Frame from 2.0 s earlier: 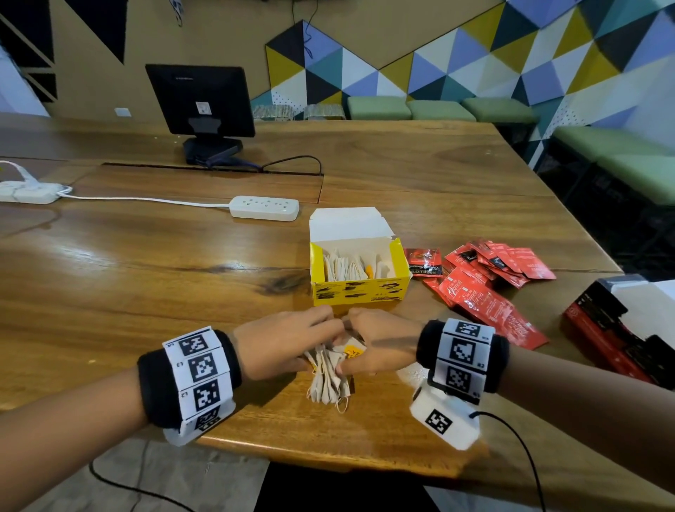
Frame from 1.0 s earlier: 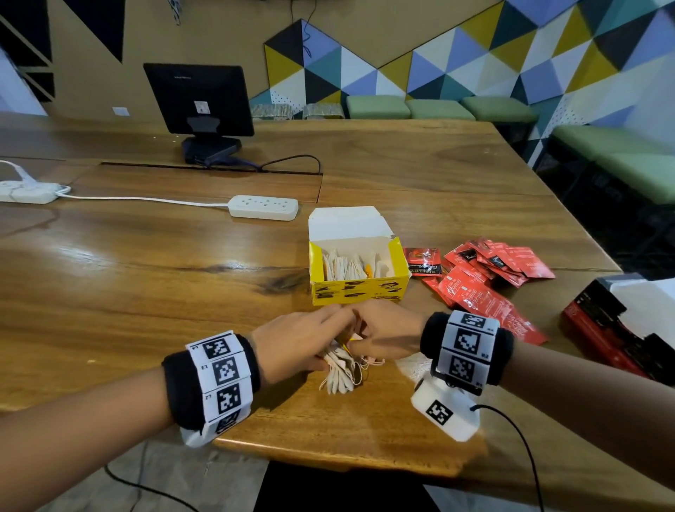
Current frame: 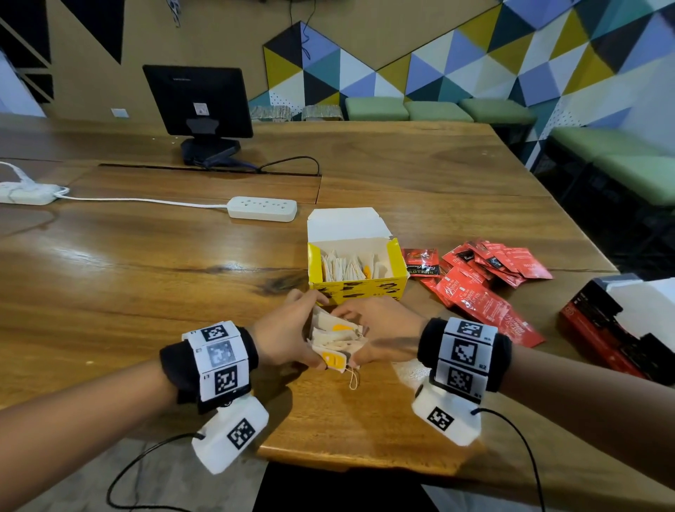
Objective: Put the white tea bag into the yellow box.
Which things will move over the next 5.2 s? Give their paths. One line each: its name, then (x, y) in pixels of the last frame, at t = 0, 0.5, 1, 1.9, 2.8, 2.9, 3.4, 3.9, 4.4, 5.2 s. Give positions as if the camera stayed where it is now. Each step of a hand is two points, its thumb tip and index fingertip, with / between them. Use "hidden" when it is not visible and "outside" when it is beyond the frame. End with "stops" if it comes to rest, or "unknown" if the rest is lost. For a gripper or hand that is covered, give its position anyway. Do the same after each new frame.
bunch of white tea bags: (335, 338) (339, 341) (365, 296) (388, 234) (372, 263) (372, 264) (375, 269) (385, 289) (391, 286) (374, 280)
yellow tea box: (358, 272) (358, 272) (358, 272) (368, 271) (360, 295) (360, 297) (363, 300) (368, 304) (368, 295) (358, 289)
left hand: (327, 369)/(331, 300) (342, 367)/(338, 307) (359, 291)/(350, 230) (381, 299)/(367, 281) (381, 315)/(361, 295) (385, 309)/(364, 294) (389, 312)/(364, 301) (393, 312)/(383, 279) (400, 319)/(398, 263) (342, 260)/(321, 227)
right hand: (344, 362)/(328, 310) (337, 383)/(326, 313) (359, 316)/(356, 274) (378, 251)/(387, 245) (385, 274)/(390, 264) (382, 272)/(388, 263) (373, 277)/(376, 251) (384, 261)/(379, 277) (405, 254)/(402, 264) (383, 241)/(384, 242)

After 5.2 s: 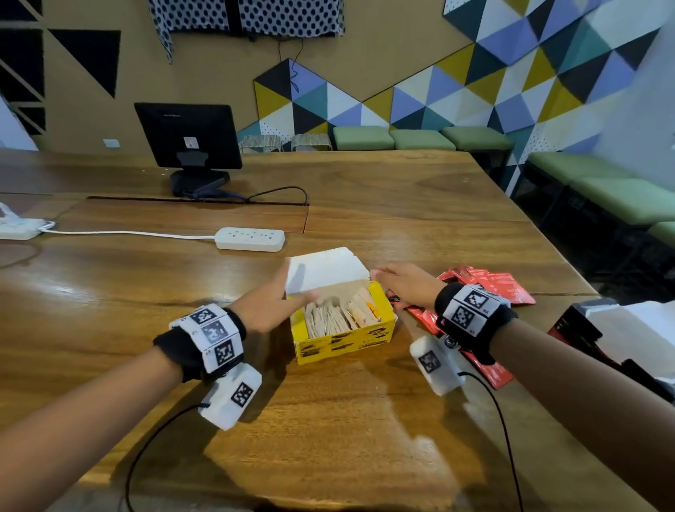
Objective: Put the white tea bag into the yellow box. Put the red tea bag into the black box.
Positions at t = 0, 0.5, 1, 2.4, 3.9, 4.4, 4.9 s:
yellow tea box: (343, 322) (341, 326) (341, 323) (507, 241) (530, 259) stops
black and red tea box: (614, 343) (614, 343) (614, 343) (614, 343) (614, 343) (614, 343) (629, 357)
bunch of red tea sachets: (475, 291) (475, 291) (475, 291) (460, 301) (420, 329) (404, 339) (420, 337)
red tea sachet: hidden hidden hidden hidden (451, 382) (456, 423) (456, 423)
red tea sachet: hidden hidden hidden hidden (417, 341) (387, 409) (387, 409)
left hand: (327, 293)/(307, 259) (311, 289)/(308, 246) (318, 330)/(330, 298) (413, 326)/(431, 294) (385, 321)/(390, 297) (383, 307)/(390, 285) (411, 346)/(412, 308)
right hand: (368, 271)/(370, 271) (376, 295)/(369, 269) (370, 319)/(353, 291) (501, 255)/(547, 235) (415, 293)/(412, 275) (394, 341)/(392, 319) (579, 340)/(591, 316)

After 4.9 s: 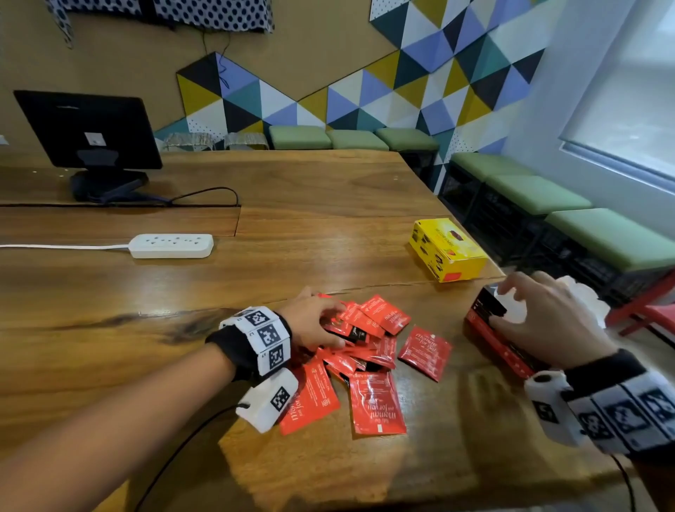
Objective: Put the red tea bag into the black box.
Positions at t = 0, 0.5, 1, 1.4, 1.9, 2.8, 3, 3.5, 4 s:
black and red tea box: (522, 329) (520, 313) (347, 248) (327, 256) (334, 260) stops
bunch of red tea sachets: (353, 333) (347, 321) (318, 319) (301, 312) (297, 291) (309, 299) (297, 299) (289, 314) (283, 309)
left hand: (346, 342)/(346, 304) (324, 335)/(337, 288) (301, 339)/(307, 275) (288, 332)/(294, 267) (303, 314)/(288, 232) (277, 293)/(293, 295) (298, 322)/(300, 288) (291, 345)/(292, 278) (290, 335)/(283, 308)
right hand: (487, 319)/(496, 296) (507, 312)/(493, 297) (371, 259)/(355, 254) (344, 266)/(334, 258) (304, 308)/(295, 274) (331, 313)/(317, 288) (312, 313)/(303, 286) (293, 331)/(287, 280) (296, 321)/(287, 274)

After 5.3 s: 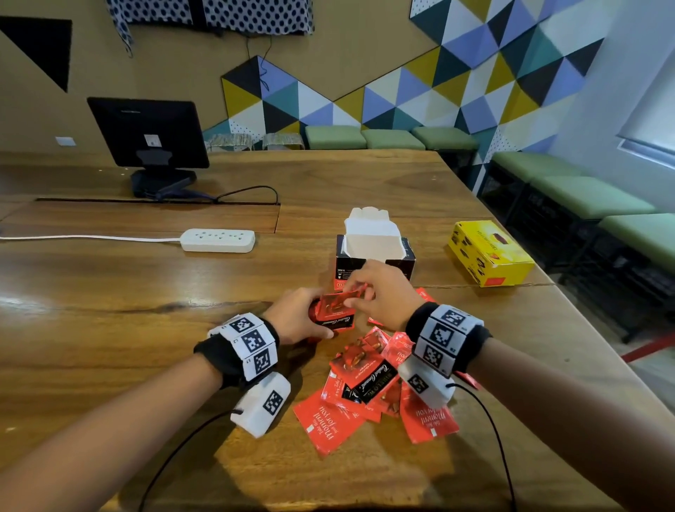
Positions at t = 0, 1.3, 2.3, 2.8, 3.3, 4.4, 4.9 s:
bunch of red tea sachets: (334, 309) (316, 319) (319, 327) (323, 316) (326, 313) stops
left hand: (335, 334)/(336, 305) (317, 317)/(324, 292) (316, 357)/(327, 293) (308, 342)/(324, 283) (315, 341)/(324, 289) (325, 332)/(325, 298) (324, 317)/(321, 303)
right hand: (344, 300)/(344, 292) (370, 377)/(350, 324) (331, 351)/(314, 303) (335, 332)/(326, 282) (340, 327)/(334, 279) (356, 305)/(345, 308) (387, 349)/(362, 312)

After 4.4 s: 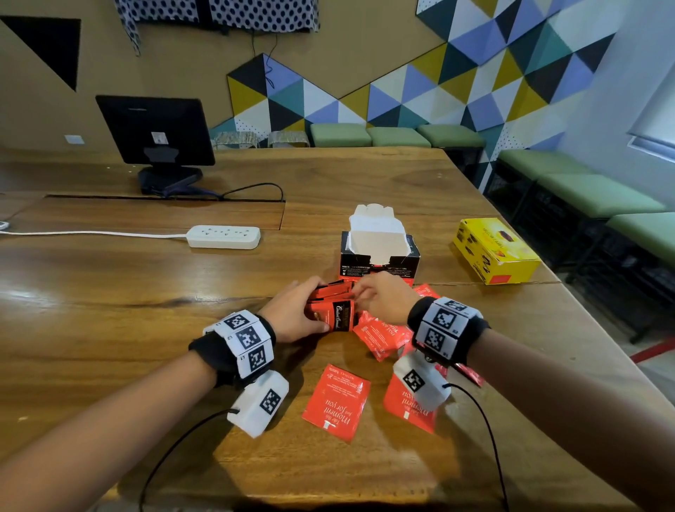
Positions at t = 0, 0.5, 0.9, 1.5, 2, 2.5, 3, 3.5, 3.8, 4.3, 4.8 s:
bunch of red tea sachets: (332, 306) (333, 304) (312, 316) (357, 410) (363, 401) (368, 363) (375, 347) (368, 342) (369, 343) (374, 343) (377, 342)
red tea sachet: (336, 402) (336, 402) (336, 402) (325, 415) (325, 412) hidden hidden hidden hidden hidden hidden
red tea sachet: (426, 292) (426, 292) (426, 292) (426, 292) (426, 292) (426, 292) (399, 300) (429, 302) stops
left hand: (330, 328)/(329, 294) (328, 313)/(325, 299) (311, 322)/(309, 309) (344, 406)/(352, 387) (351, 404)/(356, 376) (357, 375)/(364, 347) (361, 365)/(367, 332) (356, 364)/(356, 332) (358, 360)/(359, 332) (362, 355)/(366, 311) (361, 353)/(367, 307)
right hand: (360, 301)/(349, 304) (391, 345)/(366, 308) (385, 319)/(372, 308) (436, 359)/(399, 331) (437, 365)/(398, 329) (443, 357)/(414, 330) (406, 317)/(398, 302) (380, 325)/(365, 302) (370, 325)/(355, 293) (393, 315)/(381, 314) (398, 323)/(402, 318)

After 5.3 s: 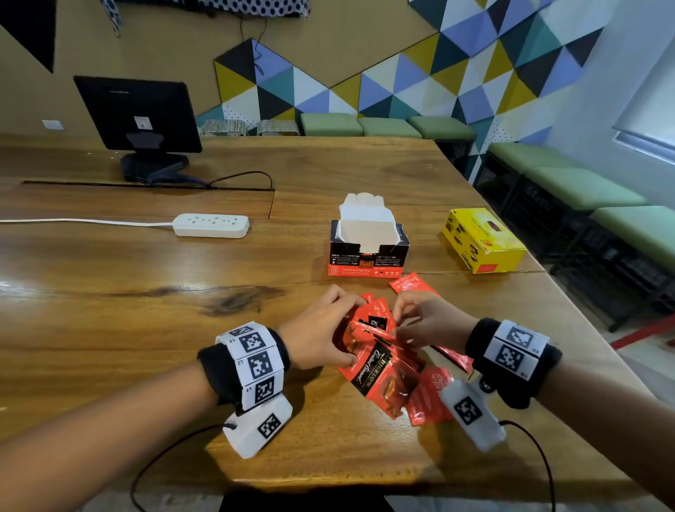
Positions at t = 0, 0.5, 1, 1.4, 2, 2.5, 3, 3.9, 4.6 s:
black and red tea box: (369, 248) (369, 248) (369, 248) (369, 248) (369, 248) (369, 248) (368, 247) (360, 256) (361, 262)
bunch of red tea sachets: (377, 354) (376, 355) (365, 329) (359, 316) (354, 313) (355, 310) (390, 217) (355, 235) (356, 253)
left hand: (361, 355)/(369, 303) (363, 356)/(369, 313) (352, 343)/(370, 287) (351, 337)/(362, 269) (348, 340)/(358, 272) (348, 325)/(351, 270) (334, 260)/(349, 231) (340, 251)/(337, 245) (344, 254)/(338, 242)
right hand: (394, 332)/(398, 323) (394, 370)/(380, 321) (369, 343)/(361, 268) (354, 345)/(347, 255) (356, 338)/(347, 282) (353, 326)/(343, 283) (391, 231)/(399, 208) (359, 251)/(359, 220) (361, 267)/(356, 237)

